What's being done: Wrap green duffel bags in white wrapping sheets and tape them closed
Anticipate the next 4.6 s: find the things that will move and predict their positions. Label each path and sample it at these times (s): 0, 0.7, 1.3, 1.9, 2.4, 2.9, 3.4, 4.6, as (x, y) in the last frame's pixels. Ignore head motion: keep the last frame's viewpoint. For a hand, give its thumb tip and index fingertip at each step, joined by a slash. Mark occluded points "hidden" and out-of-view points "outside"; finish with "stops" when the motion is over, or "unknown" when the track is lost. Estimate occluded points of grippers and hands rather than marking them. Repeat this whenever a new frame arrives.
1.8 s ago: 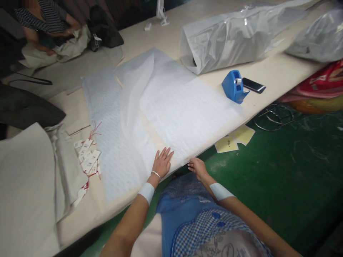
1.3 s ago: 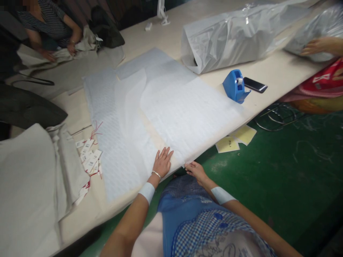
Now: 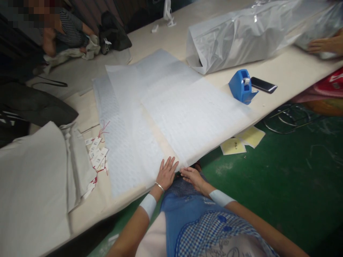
translucent white wrapping sheet: (156, 114) (159, 115) (160, 117) (161, 118) (162, 120) (161, 118) (161, 117) (159, 111)
left hand: (173, 172)/(179, 162) (174, 175)/(180, 164) (144, 141)/(135, 134) (134, 144)/(124, 140) (132, 148)/(127, 139) (151, 145)/(144, 140) (155, 147)/(162, 140) (168, 146)/(166, 138)
right hand: (180, 170)/(182, 171) (185, 168)/(185, 169) (185, 167)/(186, 167) (186, 167)/(186, 168) (185, 168)/(186, 169) (185, 168)/(186, 169) (185, 168)/(186, 169) (253, 99)/(252, 98)

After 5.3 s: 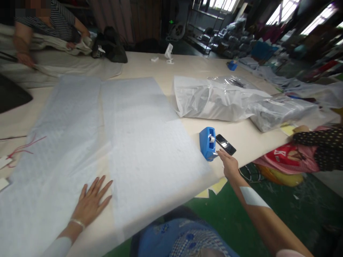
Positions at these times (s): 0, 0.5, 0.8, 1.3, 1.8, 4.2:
piece of clear tape: (217, 152) (213, 163) (213, 162) (150, 188) (111, 193) (118, 189)
right hand: (217, 151)/(218, 151) (214, 161)/(215, 163) (212, 159)/(214, 161) (150, 187)/(152, 185) (110, 191)/(120, 193) (181, 170)/(180, 168)

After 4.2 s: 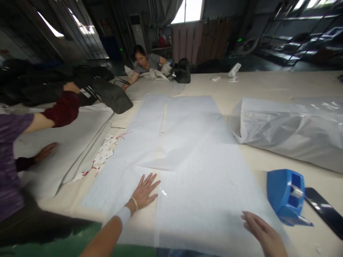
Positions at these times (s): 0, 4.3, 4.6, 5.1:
translucent white wrapping sheet: (180, 150) (174, 141) stops
piece of clear tape: hidden hidden (165, 148) (166, 136)
left hand: (156, 194)/(160, 182) (146, 126)/(146, 124) stops
right hand: (235, 212)/(233, 209) (155, 177)/(153, 180) (166, 147)/(166, 152) (165, 134)/(168, 137)

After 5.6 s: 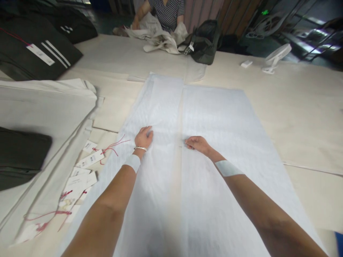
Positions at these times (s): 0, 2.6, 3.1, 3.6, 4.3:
translucent white wrapping sheet: (196, 153) hidden hidden (190, 151) (193, 143)
piece of clear tape: hidden outside outside (262, 188) (184, 98)
right hand: (185, 141)/(186, 146) outside outside unknown

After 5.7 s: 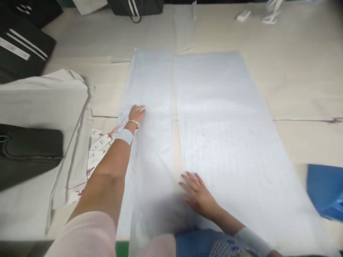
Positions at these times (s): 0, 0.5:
left hand: (144, 109)/(142, 107) (169, 223)/(171, 210)
right hand: (186, 198)/(179, 185) (197, 254)/(191, 253)

